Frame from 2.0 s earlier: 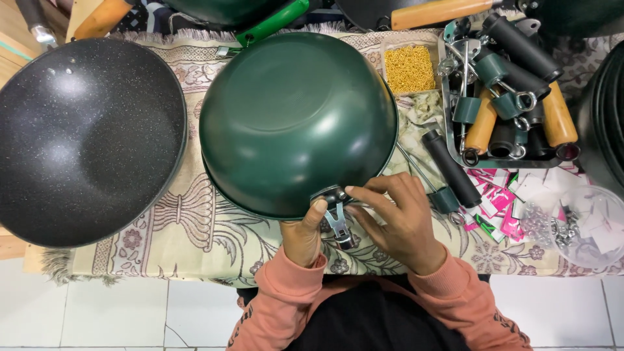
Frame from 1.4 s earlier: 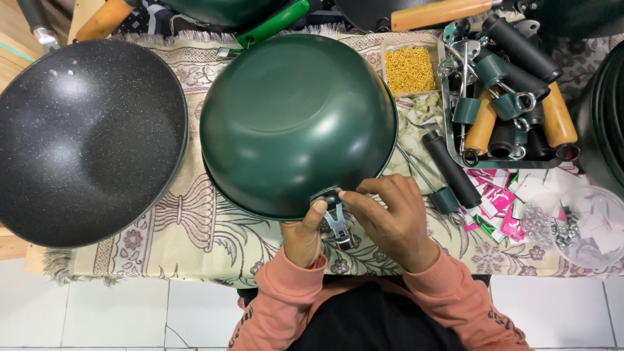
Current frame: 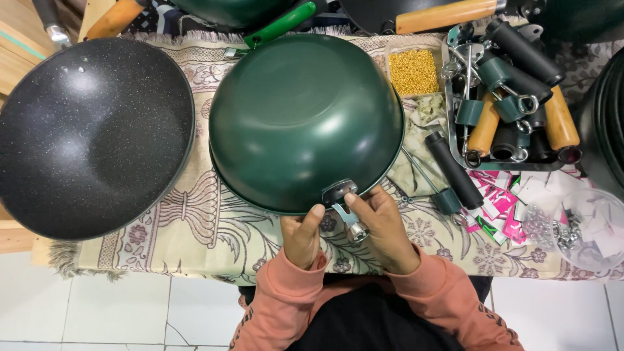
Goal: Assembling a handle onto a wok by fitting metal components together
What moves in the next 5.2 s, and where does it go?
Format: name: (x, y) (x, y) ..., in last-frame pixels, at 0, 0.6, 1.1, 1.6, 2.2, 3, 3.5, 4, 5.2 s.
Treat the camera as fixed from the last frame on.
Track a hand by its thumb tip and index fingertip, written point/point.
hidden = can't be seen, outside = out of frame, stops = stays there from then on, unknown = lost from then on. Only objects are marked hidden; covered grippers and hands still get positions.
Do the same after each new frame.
left hand: (323, 199)/(309, 170) (326, 194)/(313, 173) (323, 194)/(308, 173) (325, 194)/(314, 177) (320, 188)/(312, 175) (313, 187)/(302, 173) (311, 188)/(302, 173) (320, 189)/(308, 174) (320, 194)/(307, 174)
right hand: (345, 198)/(346, 191) (347, 193)/(348, 189) (372, 202)/(362, 193) (412, 193)/(407, 194) (414, 194)/(405, 194) (414, 195)/(410, 195) (401, 195)/(394, 190) (342, 203)/(334, 175) (347, 211)/(334, 194)

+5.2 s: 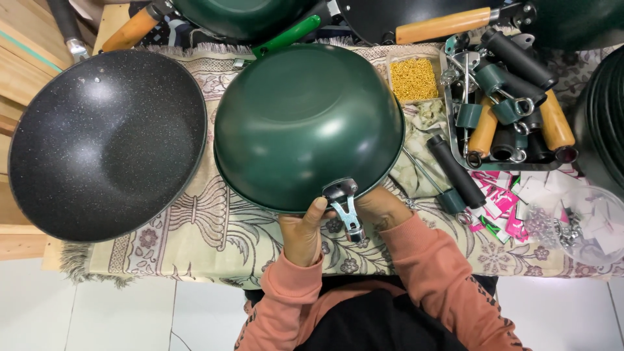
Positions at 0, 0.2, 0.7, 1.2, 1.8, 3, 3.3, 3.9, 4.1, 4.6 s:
right hand: (350, 215)/(338, 199) (340, 205)/(327, 189) (343, 208)/(327, 195) (361, 222)/(356, 210) (407, 211)/(415, 208) (335, 205)/(338, 205) (331, 202)/(330, 198) (337, 203)/(331, 201) stops

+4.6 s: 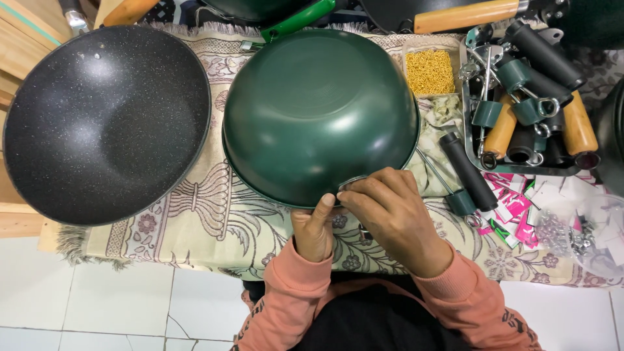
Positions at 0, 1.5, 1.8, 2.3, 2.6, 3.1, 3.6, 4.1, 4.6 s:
metal handle bracket: (354, 192) (354, 192) (354, 193) (363, 230) (354, 203) (358, 211) (356, 207) (357, 209) (358, 213)
right hand: (346, 198)/(340, 198) (342, 199)/(337, 195) (341, 197)/(343, 197) (337, 196)/(341, 192) (334, 205)/(351, 196) (359, 193)/(343, 196) (348, 195)/(351, 194) (342, 195)/(342, 197) (338, 196)/(343, 197)

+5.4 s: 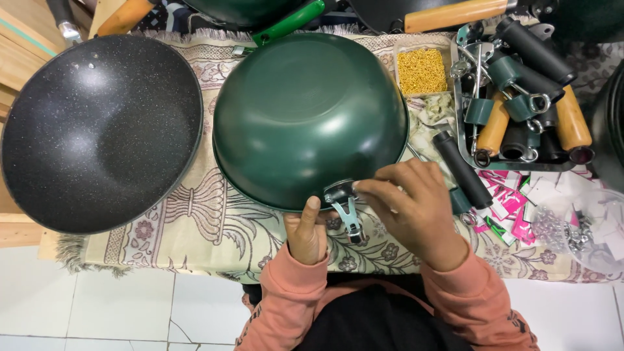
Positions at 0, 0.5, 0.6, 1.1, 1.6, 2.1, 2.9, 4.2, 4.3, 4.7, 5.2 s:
metal handle bracket: (346, 210) (339, 210) (338, 209) (326, 212) (330, 211) (328, 212) (332, 212) (335, 207) stops
left hand: (315, 198)/(309, 181) (305, 199)/(302, 180) (304, 202)/(301, 183) (293, 210)/(289, 191) (294, 201)/(289, 179) (295, 209)/(290, 192) (295, 200)/(291, 179) (298, 195)/(300, 180) stops
right hand: (363, 187)/(359, 186) (420, 203)/(421, 204) (416, 205)/(416, 203) (428, 188)/(421, 186) (438, 177)/(434, 173) (433, 196)/(438, 191) (436, 191)/(441, 192) (332, 193)/(333, 175) (333, 192)/(335, 173) (345, 198)/(344, 175) (335, 192)/(335, 160)

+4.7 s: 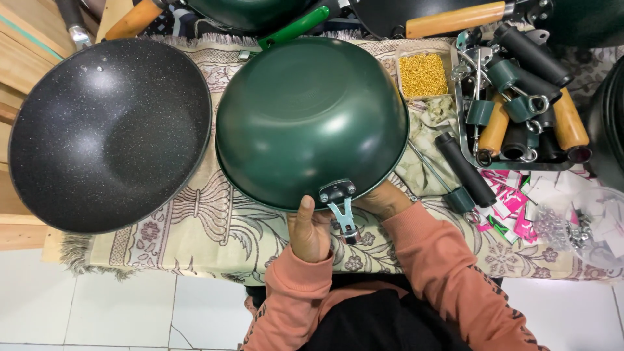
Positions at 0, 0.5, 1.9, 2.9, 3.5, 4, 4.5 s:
left hand: (307, 195)/(308, 181) (309, 198)/(309, 179) (309, 203)/(310, 186) (306, 204)/(310, 191) (307, 214)/(306, 199) (305, 210)/(303, 191) (308, 193)/(310, 178)
right hand: (349, 201)/(349, 178) (341, 194)/(340, 162) (397, 191)/(390, 181) (415, 208)/(422, 200) (419, 207)/(424, 204) (415, 200)/(417, 200) (355, 187)/(354, 186)

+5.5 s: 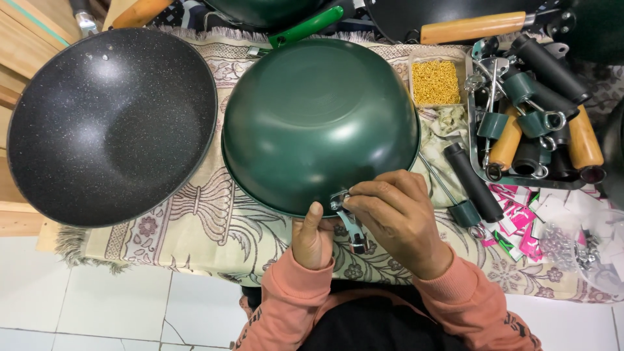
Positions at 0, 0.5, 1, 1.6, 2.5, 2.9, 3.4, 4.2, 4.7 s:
right hand: (348, 198)/(344, 200) (346, 198)/(344, 194) (345, 195)/(342, 199) (346, 199)/(342, 197) (341, 207)/(344, 194) (346, 200)/(346, 197) (347, 199)/(345, 196) (364, 212)/(362, 208) (358, 214)/(361, 212)

